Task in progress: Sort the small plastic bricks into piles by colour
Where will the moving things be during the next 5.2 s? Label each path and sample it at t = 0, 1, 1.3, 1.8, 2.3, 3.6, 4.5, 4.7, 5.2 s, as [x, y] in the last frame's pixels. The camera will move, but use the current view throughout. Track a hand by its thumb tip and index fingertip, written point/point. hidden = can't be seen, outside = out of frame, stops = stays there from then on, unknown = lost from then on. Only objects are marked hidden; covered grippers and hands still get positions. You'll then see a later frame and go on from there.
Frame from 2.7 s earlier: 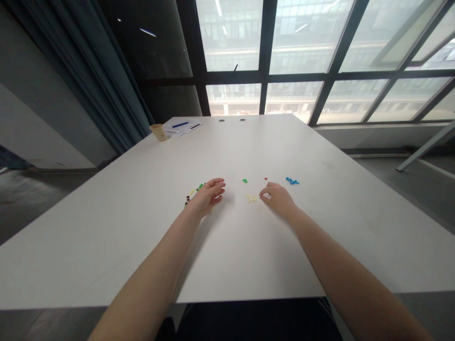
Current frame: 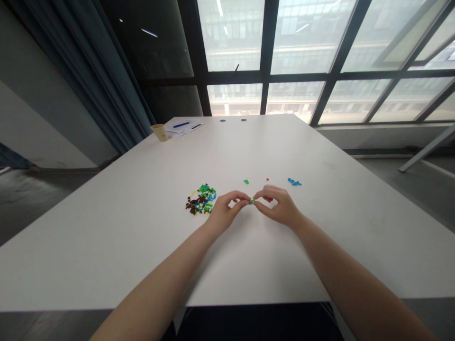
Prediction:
small green brick: [252, 201] [253, 181] [249, 182] stops
small blue brick: hidden hidden hidden hidden hidden [246, 201] [254, 208] [255, 209] [296, 181]
left hand: [250, 201]/[250, 201] [233, 197]/[234, 200] [233, 197]/[234, 199] [212, 186]/[217, 186] [214, 196]/[217, 196] [247, 201]/[241, 192] [255, 208]/[249, 195] [256, 209]/[251, 197] [255, 204]/[252, 199]
right hand: [258, 202]/[255, 202] [256, 183]/[256, 183] [254, 183]/[254, 184] [256, 183]/[253, 183] [276, 190]/[273, 190] [272, 190]/[267, 190] [261, 214]/[255, 205] [260, 210]/[255, 207] [297, 181]/[296, 180]

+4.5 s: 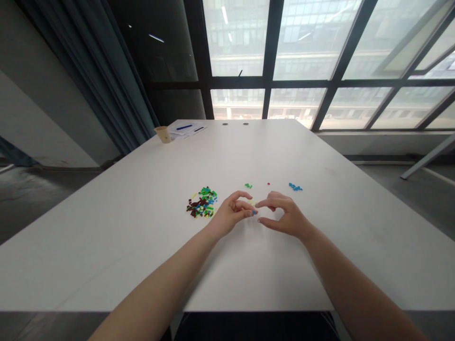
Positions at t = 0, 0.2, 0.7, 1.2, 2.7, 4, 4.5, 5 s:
small blue brick: [255, 212] [255, 214] [297, 186] [300, 189] hidden hidden hidden hidden
small pale yellow brick: hidden hidden hidden hidden [254, 209] [265, 200] [263, 201] [259, 202]
left hand: [256, 213]/[250, 200] [256, 214]/[251, 201] [256, 209]/[252, 204] [249, 206]/[249, 201] [254, 211]/[255, 203] [249, 217]/[249, 219] [232, 199]/[230, 201] [224, 196]/[225, 197]
right hand: [261, 219]/[256, 209] [260, 214]/[255, 212] [297, 186]/[296, 185] [305, 185]/[305, 186] [261, 213]/[257, 209] [268, 201]/[264, 199] stops

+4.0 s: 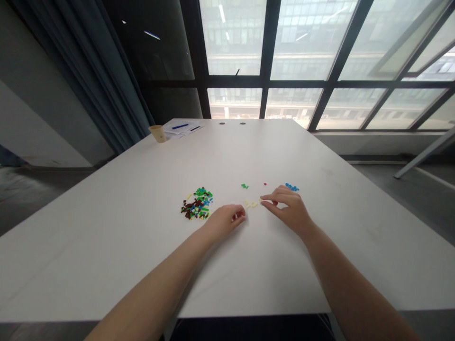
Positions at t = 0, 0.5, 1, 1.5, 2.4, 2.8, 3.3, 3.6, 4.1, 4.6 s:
left hand: [245, 218]/[244, 220] [227, 200]/[226, 202] [220, 198]/[221, 198] [210, 216]/[212, 213] [209, 211]/[214, 211] [215, 207]/[222, 204] [246, 216]/[245, 203] [245, 213]/[244, 199] [245, 217]/[247, 198] [246, 210]/[245, 202]
right hand: [263, 202]/[260, 200] [263, 202]/[260, 201] [264, 198]/[259, 199] [271, 211]/[275, 214] [269, 212]/[273, 216] [270, 212]/[273, 216] [259, 211]/[255, 212] [253, 216]/[249, 214] [250, 216]/[244, 213] [256, 211]/[254, 210]

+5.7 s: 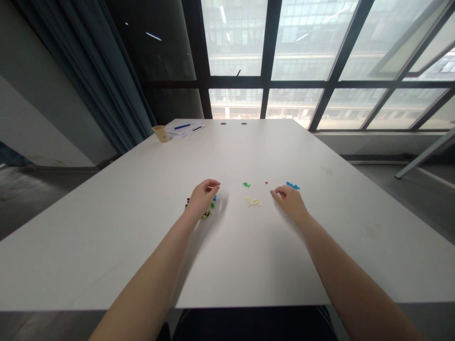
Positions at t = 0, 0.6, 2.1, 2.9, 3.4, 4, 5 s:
long green brick: hidden hidden [249, 203] [261, 189] [253, 182] [249, 183] [249, 183]
small blue brick: hidden hidden hidden hidden hidden [218, 200] [244, 199]
left hand: [220, 187]/[220, 187] [211, 207]/[214, 205] [247, 206]/[246, 197] [230, 202]/[231, 201] [214, 201]/[219, 200] [213, 200]/[222, 197] [243, 201]/[245, 193]
right hand: [272, 191]/[274, 199] [272, 195]/[280, 204] [255, 205]/[252, 203] [266, 193]/[264, 190] [255, 185]/[255, 184] [259, 184]/[259, 181] [249, 204]/[247, 199]

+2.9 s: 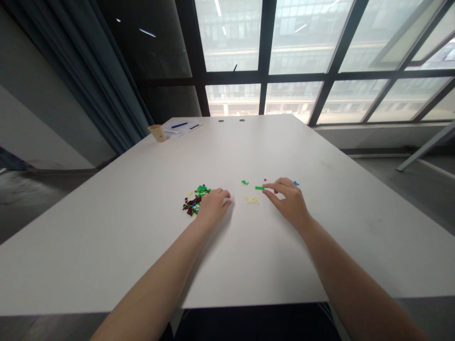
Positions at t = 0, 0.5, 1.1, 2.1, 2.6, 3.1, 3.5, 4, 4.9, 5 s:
long green brick: [259, 188] [252, 179] [248, 181] stops
small blue brick: hidden hidden [216, 199] [242, 198] [246, 199] [248, 201] [298, 177] [300, 184] stops
left hand: [229, 201]/[230, 200] [213, 200]/[218, 199] [211, 199]/[221, 196] [242, 199]/[243, 192] [240, 198]/[242, 191] [237, 198]/[240, 191] [222, 201]/[222, 200] [225, 204]/[224, 202] [226, 202]/[227, 198] [227, 202]/[229, 201]
right hand: [265, 191]/[262, 188] [255, 182]/[255, 182] [258, 182]/[258, 179] [248, 202]/[246, 197] [249, 201]/[247, 200] [252, 201]/[249, 201] [299, 178]/[299, 178] [302, 184]/[303, 184] [256, 208]/[267, 214] [256, 208]/[267, 214]

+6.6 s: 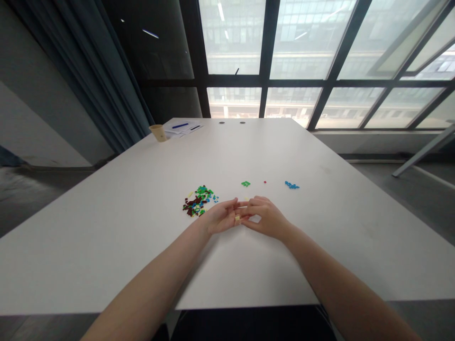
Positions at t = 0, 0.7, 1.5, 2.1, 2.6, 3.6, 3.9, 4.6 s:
small pale yellow brick: [237, 218] [245, 206] [248, 204] [260, 201] [263, 200] [259, 202] stops
small blue brick: [215, 197] [215, 197] [215, 197] [215, 197] [215, 197] [215, 197] [215, 198] [234, 196]
left hand: [239, 200]/[248, 204] [245, 207]/[248, 206] [245, 207]/[247, 207] [246, 209]/[248, 209] [232, 194]/[233, 194] [211, 201]/[213, 200] [213, 204]/[216, 202] [232, 197]/[233, 197]
right hand: [244, 220]/[240, 218] [247, 208]/[247, 209] [253, 206]/[250, 205] [263, 204]/[262, 204] [265, 199]/[265, 199] [273, 196]/[282, 202] [271, 197]/[280, 204] [266, 198]/[274, 206]

